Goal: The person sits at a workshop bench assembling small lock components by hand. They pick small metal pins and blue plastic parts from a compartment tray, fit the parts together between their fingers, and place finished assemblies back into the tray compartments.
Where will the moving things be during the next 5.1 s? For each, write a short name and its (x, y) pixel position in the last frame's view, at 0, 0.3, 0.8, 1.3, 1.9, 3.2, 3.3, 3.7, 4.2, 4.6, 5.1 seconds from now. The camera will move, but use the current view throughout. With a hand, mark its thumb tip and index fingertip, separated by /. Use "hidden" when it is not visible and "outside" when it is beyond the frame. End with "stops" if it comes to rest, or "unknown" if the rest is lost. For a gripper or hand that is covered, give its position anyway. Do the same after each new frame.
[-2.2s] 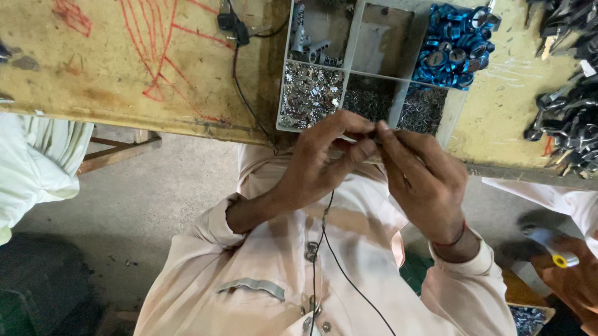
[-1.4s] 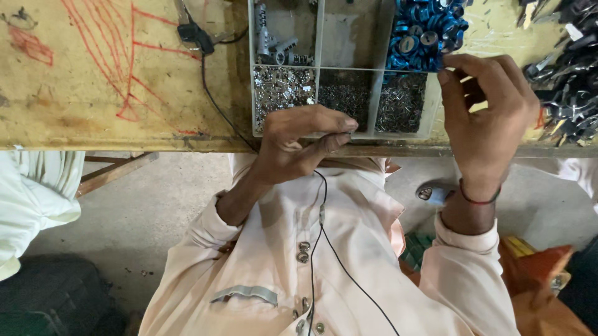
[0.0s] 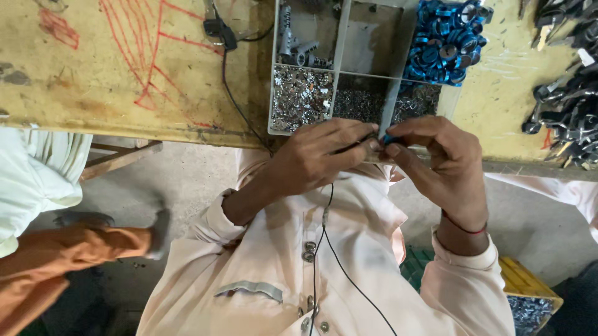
grey metal lock cylinder: (376, 138) (373, 140) hidden hidden hidden (358, 136) (357, 136) (362, 137) (360, 157) (360, 172) (367, 173)
blue lock cap: (389, 139) (384, 146) hidden hidden (381, 150) (369, 137) (367, 137) (370, 137) (372, 160) (374, 177) (380, 177)
pair of black-headed keys: (548, 91) (548, 91) (548, 91) (548, 91) (548, 91) (536, 106) (533, 108) (545, 136) (459, 159) (404, 175) (407, 157)
left hand: (354, 159)/(369, 147) (358, 166)/(369, 152) (363, 170)/(374, 146) (367, 163)/(377, 144) (376, 156)/(380, 136) (360, 142)/(370, 123) (359, 143)/(368, 124) (364, 144)/(372, 124) (367, 169)/(371, 151) (369, 182)/(372, 166) (389, 176)/(394, 147)
right hand: (391, 147)/(396, 129) (397, 148)/(390, 135) (377, 156)/(383, 133) (382, 156)/(383, 125) (388, 159)/(394, 127) (578, 115)/(553, 107) (575, 115)/(549, 110) (553, 137)/(539, 135) (396, 167)/(380, 134) (404, 182)/(380, 153) (419, 159)/(412, 141)

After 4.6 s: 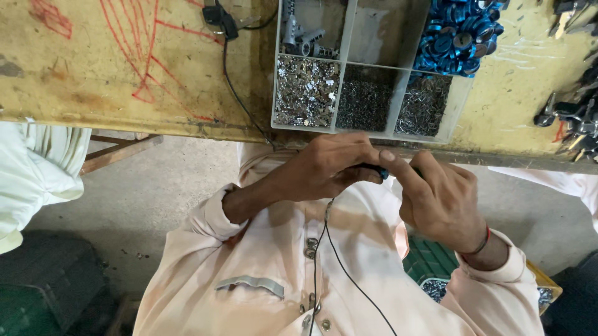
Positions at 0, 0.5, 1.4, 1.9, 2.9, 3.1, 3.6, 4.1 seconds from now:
grey metal lock cylinder: (368, 169) (375, 170) (388, 171) (415, 146) (484, 83) stops
blue lock cap: (383, 174) (389, 173) (399, 173) (422, 149) (481, 90) stops
pair of black-headed keys: (415, 172) (418, 153) (431, 189) (571, 102) (474, 112) stops
tiny silver shutter plate: hidden hidden hidden hidden (318, 116) (330, 119) (367, 120) (369, 120)
left hand: (378, 179)/(381, 163) (399, 172)/(405, 143) (386, 185)/(392, 167) (359, 140)/(368, 114) (310, 116)/(312, 105) (327, 124)/(321, 113) (357, 128)/(363, 110) (360, 129)/(362, 112)
right hand: (413, 179)/(390, 150) (430, 155)/(424, 136) (425, 180)/(386, 186) (525, 115)/(541, 83) (362, 110)/(370, 103) (381, 104)/(381, 97) (378, 122)/(381, 116) (379, 119)/(382, 114)

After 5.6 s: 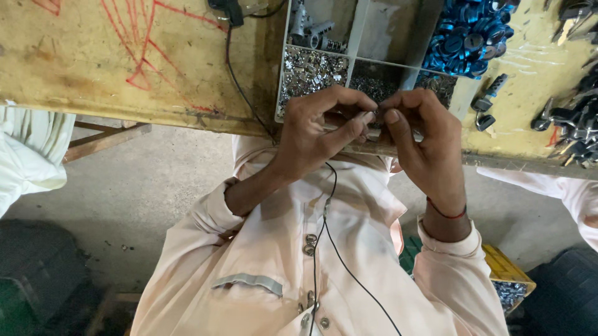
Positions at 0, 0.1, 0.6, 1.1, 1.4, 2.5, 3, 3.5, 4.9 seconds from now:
grey metal lock cylinder: (322, 28) (322, 28) (322, 28) (322, 28) (322, 28) (322, 28) (322, 28) (322, 28) (367, 101)
tiny silver shutter plate: (376, 112) (376, 112) (377, 116) hidden hidden (379, 131) (385, 132) (393, 135) (359, 127)
left hand: (365, 117)/(369, 104) (364, 117)/(368, 103) (367, 121)/(369, 108) (366, 130)/(371, 114) (369, 131)/(372, 116) (373, 133)/(375, 123) (378, 139)/(381, 127) (381, 140)/(388, 132) (350, 126)/(354, 125)
right hand: (391, 112)/(389, 106) (387, 115)/(385, 108) (390, 115)/(392, 111) (384, 119)/(382, 112) (386, 122)/(386, 114) (419, 123)/(429, 120) (442, 114)/(448, 111) (401, 138)/(403, 139) (365, 110)/(359, 87)

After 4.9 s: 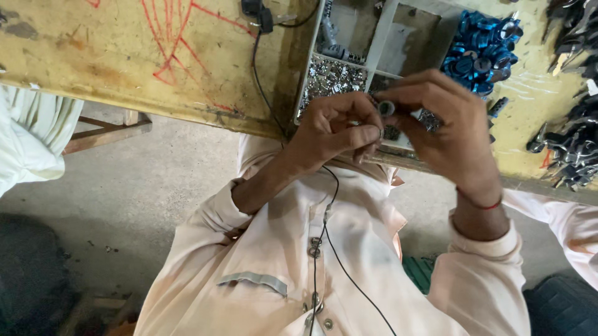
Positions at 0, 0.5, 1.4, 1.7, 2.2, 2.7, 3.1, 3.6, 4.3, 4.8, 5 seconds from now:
grey metal lock cylinder: (386, 109) (398, 129) (397, 142) (402, 132) (400, 132) (398, 138) (397, 140) (395, 141) (403, 144) (408, 147) (409, 151)
blue lock cap: hidden hidden hidden hidden hidden hidden hidden hidden (475, 122) (435, 144) (431, 150)
tiny silver shutter plate: (381, 131) (401, 128) hidden hidden hidden hidden hidden hidden hidden hidden hidden
left hand: (374, 129)/(376, 129) (395, 132)/(391, 129) (394, 142)/(380, 142) (401, 146)/(399, 130) (403, 143)/(405, 129) (395, 146)/(400, 136) (395, 148)/(400, 138) (394, 150)/(398, 139) (396, 167)/(405, 155) (398, 169)/(406, 159) (396, 170)/(402, 164)
right hand: (388, 116)/(387, 93) (401, 130)/(405, 114) (410, 140)/(412, 123) (406, 139)/(415, 122) (464, 124)/(469, 119) (440, 105)/(449, 105) (441, 109)/(444, 108) (445, 105)/(447, 109) (473, 118)/(478, 110) (432, 155)/(440, 138) (436, 152)/(439, 137)

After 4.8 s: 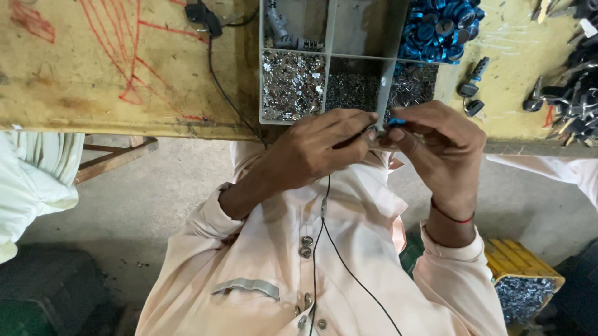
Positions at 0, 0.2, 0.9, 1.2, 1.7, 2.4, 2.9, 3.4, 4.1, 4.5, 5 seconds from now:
grey metal lock cylinder: (480, 67) (480, 67) (480, 67) (480, 67) (480, 67) (410, 79) (357, 87) hidden hidden hidden hidden
blue lock cap: (476, 77) (476, 77) (476, 77) (476, 77) (476, 77) (412, 88) (365, 96) hidden hidden hidden hidden
pair of black-headed keys: (470, 98) (470, 98) (470, 98) (470, 98) (470, 98) (521, 87) (381, 129) hidden hidden hidden hidden
blue lock cap: (396, 122) (393, 129) (389, 126) (377, 137) (380, 134) (385, 129) hidden hidden hidden hidden hidden
tiny silver shutter plate: hidden hidden hidden hidden hidden hidden hidden hidden hidden (290, 98) (316, 106)
left hand: (360, 154)/(365, 143) (359, 155)/(362, 148) (361, 149)/(361, 143) (364, 154)/(363, 145) (372, 138)/(382, 116) (371, 135)/(386, 113) (367, 149)/(370, 124) (320, 128)/(315, 119) (296, 106)/(285, 102) (287, 103)/(286, 92) (340, 117)/(345, 101)
right hand: (395, 134)/(399, 115) (399, 130)/(398, 114) (401, 120)/(406, 120) (388, 132)/(396, 131) (444, 114)/(442, 105) (506, 108)/(523, 101) (365, 163)/(392, 125) (447, 82)/(447, 71) (348, 108)/(358, 102) (348, 101)/(356, 92) (362, 108)/(363, 105)

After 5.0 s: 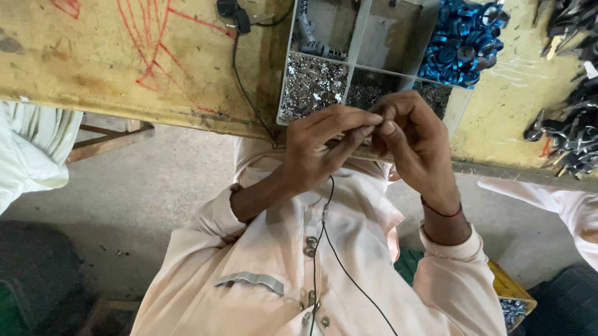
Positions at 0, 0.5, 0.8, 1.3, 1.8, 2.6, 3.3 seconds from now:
tiny silver shutter plate: (342, 114) (367, 125) (383, 132) (381, 132) (379, 132) (390, 143) (398, 134)
left hand: (365, 127)/(373, 113) (374, 133)/(383, 118) (372, 140)/(374, 126) (369, 138)/(374, 130) (372, 134)/(373, 125) (385, 148)/(385, 138) (390, 137)/(393, 128)
right hand: (386, 121)/(386, 118) (389, 127)/(381, 125) (387, 130)/(396, 121) (386, 128)/(384, 109) (424, 121)/(432, 117) (442, 123)/(451, 120) (411, 133)/(420, 134)

